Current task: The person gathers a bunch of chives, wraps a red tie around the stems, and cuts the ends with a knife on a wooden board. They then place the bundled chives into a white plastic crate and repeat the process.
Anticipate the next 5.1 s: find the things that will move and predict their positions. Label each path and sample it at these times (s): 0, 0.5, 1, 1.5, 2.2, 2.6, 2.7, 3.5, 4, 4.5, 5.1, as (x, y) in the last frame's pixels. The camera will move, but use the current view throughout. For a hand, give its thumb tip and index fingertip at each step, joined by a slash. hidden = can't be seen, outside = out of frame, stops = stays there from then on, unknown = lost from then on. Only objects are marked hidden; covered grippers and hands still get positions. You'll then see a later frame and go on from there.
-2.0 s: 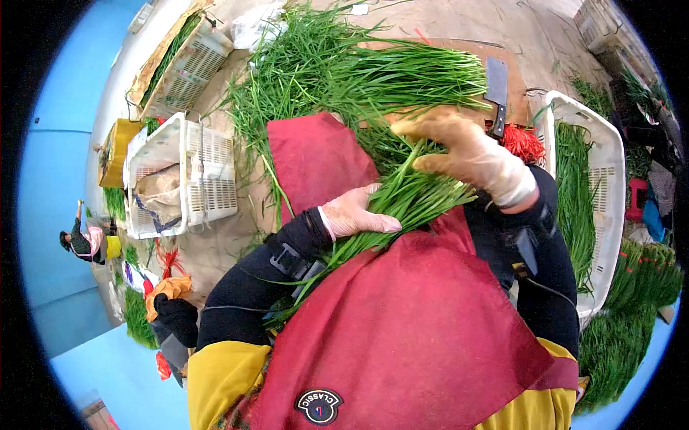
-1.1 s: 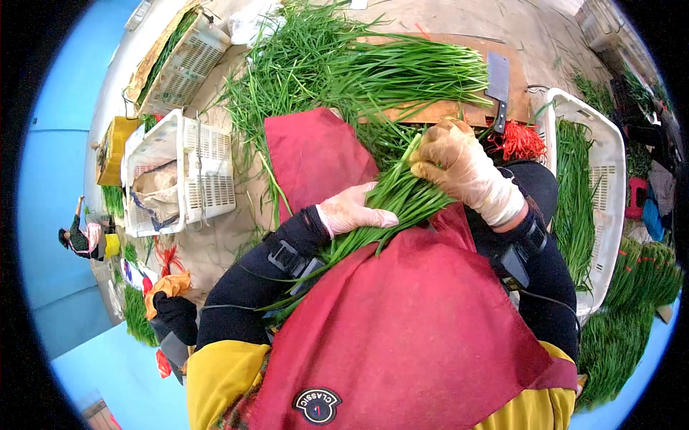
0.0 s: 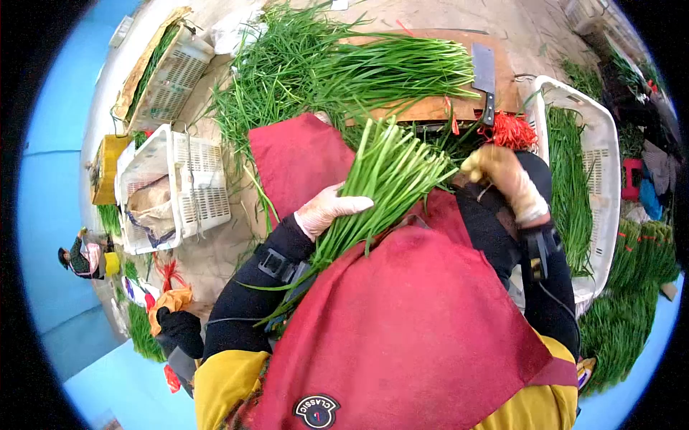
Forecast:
bunch of green chives: (382, 188) (387, 192) (381, 182) (363, 176) (370, 179) (366, 192) (363, 190) (380, 202) (362, 217) (367, 219) (355, 228)
left hand: (369, 199)/(380, 182) (383, 230)/(391, 187) (371, 219)/(377, 183) (339, 177)/(362, 168) (368, 198)/(375, 173) (364, 175)/(367, 152) (355, 169)/(363, 155) (374, 187)/(383, 195) (441, 163)/(432, 137) (460, 147)/(462, 122) (463, 192)/(448, 160)
right hand: (469, 151)/(465, 162) (433, 162)/(428, 151) (455, 181)/(446, 190) (410, 172)/(383, 130) (405, 158)/(380, 129) (399, 154)/(379, 127) (403, 157)/(380, 125) (404, 162)/(371, 127) (398, 175)/(373, 155) (394, 177)/(361, 152) (379, 180)/(367, 149)

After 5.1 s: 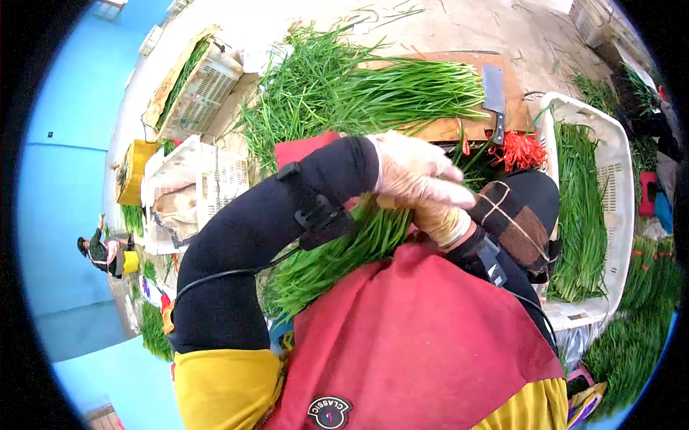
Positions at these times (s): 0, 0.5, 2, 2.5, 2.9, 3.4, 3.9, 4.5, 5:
bunch of green chives: (361, 236) (412, 195) (537, 162) (453, 132) (427, 112) (374, 41) (434, 73) (426, 78) (421, 81)
left hand: (455, 203)/(447, 175) (388, 161)/(408, 132) (408, 196)/(421, 165) (465, 179)/(440, 23) (458, 137)/(435, 60) (382, 58)/(369, 24) (442, 79)/(442, 47) (446, 86)/(444, 53) (441, 85)/(441, 57)
right hand: (385, 195)/(376, 166) (509, 147)/(511, 117) (652, 179)/(666, 152) (500, 62)/(517, 20) (419, 38)/(424, 16) (425, 106)/(422, 91) (476, 99)/(472, 96) (448, 98)/(443, 93) (431, 103)/(433, 102)

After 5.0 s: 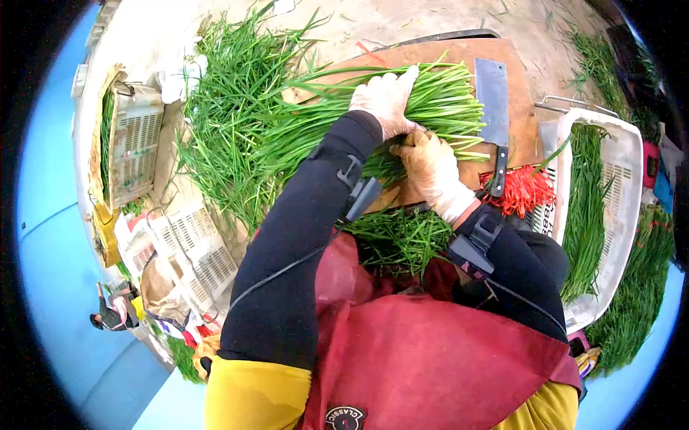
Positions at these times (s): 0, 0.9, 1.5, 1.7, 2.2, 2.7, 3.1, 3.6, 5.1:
bunch of green chives: (382, 116) (378, 116) (381, 114) (381, 120) (382, 120) (383, 125) (379, 124) (349, 126) (359, 121)
red tie: (450, 187) (450, 187) (450, 187) (450, 187) (450, 187) (449, 186) (462, 169) (427, 141) (419, 115)
left hand: (416, 123)/(411, 67) (421, 127)/(410, 64) (420, 124)/(410, 64) (422, 127)/(412, 62) (435, 149)/(414, 69) (417, 147)/(415, 75) (422, 157)/(417, 77) (431, 132)/(411, 81) (430, 122)/(423, 79)
right hand: (402, 151)/(405, 146) (403, 151)/(411, 152) (413, 129)/(406, 136) (410, 214)/(405, 217) (455, 154)/(448, 143) (462, 209)/(472, 203) (464, 173)/(461, 175) (417, 89)/(418, 91) (434, 107)/(429, 102)

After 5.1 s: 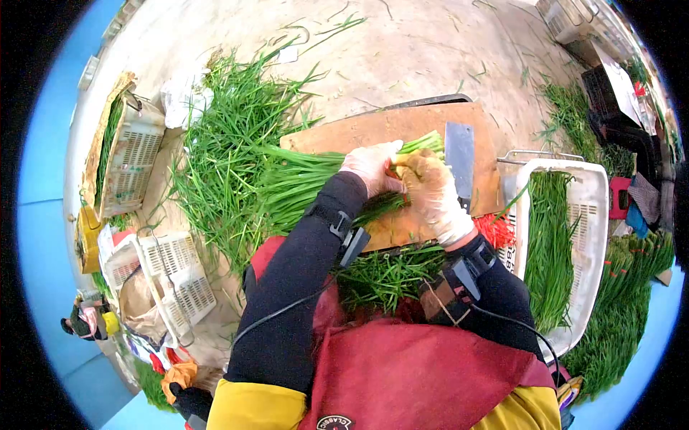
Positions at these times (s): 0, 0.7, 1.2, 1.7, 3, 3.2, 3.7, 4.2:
left hand: (402, 178)/(399, 142) (395, 190)/(396, 136) (401, 193)/(395, 137) stops
right hand: (404, 167)/(401, 162) (400, 188)/(405, 186) (404, 186)/(403, 189) (404, 186)/(404, 191) (397, 187)/(399, 194) (398, 185)/(401, 194) (400, 193)/(402, 200) (399, 193)/(400, 197)

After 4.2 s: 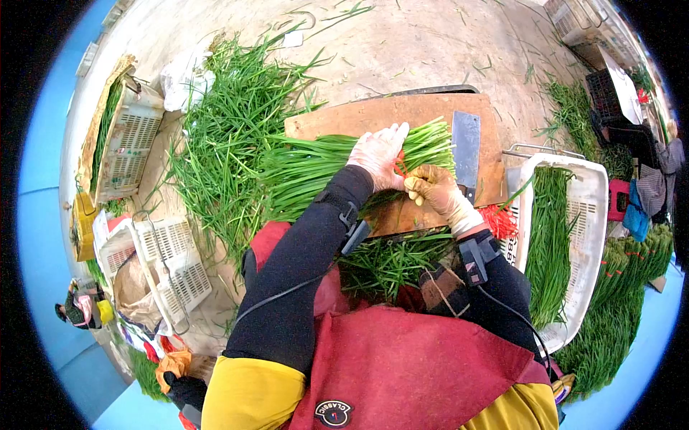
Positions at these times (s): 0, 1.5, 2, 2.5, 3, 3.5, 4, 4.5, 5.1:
bunch of green chives: (355, 163) (354, 164) (355, 164) (354, 164) (365, 163) (363, 171) (371, 171) (355, 175) (365, 177)
red tie: (399, 162) (400, 160) (401, 158) (410, 148) (411, 172) (407, 167) (405, 174) (411, 185) (411, 185)
left hand: (408, 177)/(403, 121) (412, 179)/(402, 121) (412, 172)/(404, 122) (408, 171)/(406, 123) (406, 189)/(402, 119) (400, 196)/(392, 134) (410, 177)/(403, 114) (417, 190)/(391, 139) (417, 189)/(391, 134)
right hand: (407, 178)/(408, 182) (405, 174)/(407, 179) (410, 165)/(412, 164) (409, 152)/(407, 147) (425, 153)/(420, 152) (420, 174)/(418, 177) (409, 197)/(409, 197) (420, 146)/(416, 138) (464, 185)/(458, 187)

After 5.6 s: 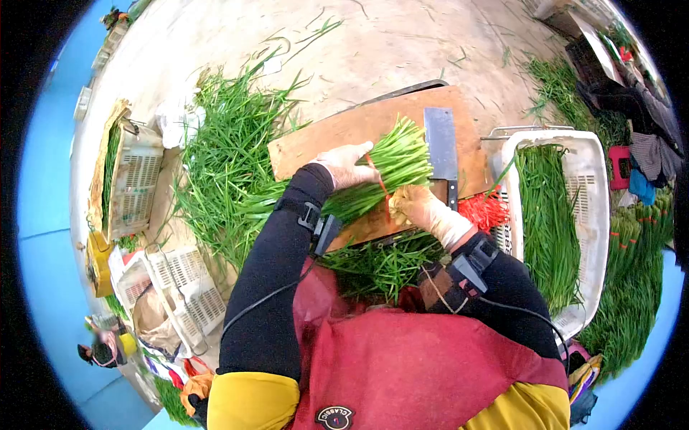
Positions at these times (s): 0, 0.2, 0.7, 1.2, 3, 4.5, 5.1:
bunch of green chives: (350, 185) (356, 182) (357, 184) (357, 188) (382, 175) (352, 170) (349, 174)
red tie: (380, 181) (380, 175) (382, 179) (384, 182) (378, 192) (359, 165) (361, 166)
cleaver with black handle: (441, 153) (441, 153) (441, 153) (441, 153) (441, 153) (428, 131) (406, 153)
left hand: (376, 171)/(368, 143) (372, 154)/(371, 147) (369, 157)/(367, 145) (369, 157)/(367, 145) (400, 185)/(400, 158) (383, 179)/(353, 130) (380, 181)/(351, 130)
right hand: (388, 199)/(391, 208) (382, 194)/(389, 202) (388, 206)/(397, 200) (393, 210)/(397, 199) (452, 163)/(448, 155) (432, 174)/(431, 151) (423, 178)/(423, 156)

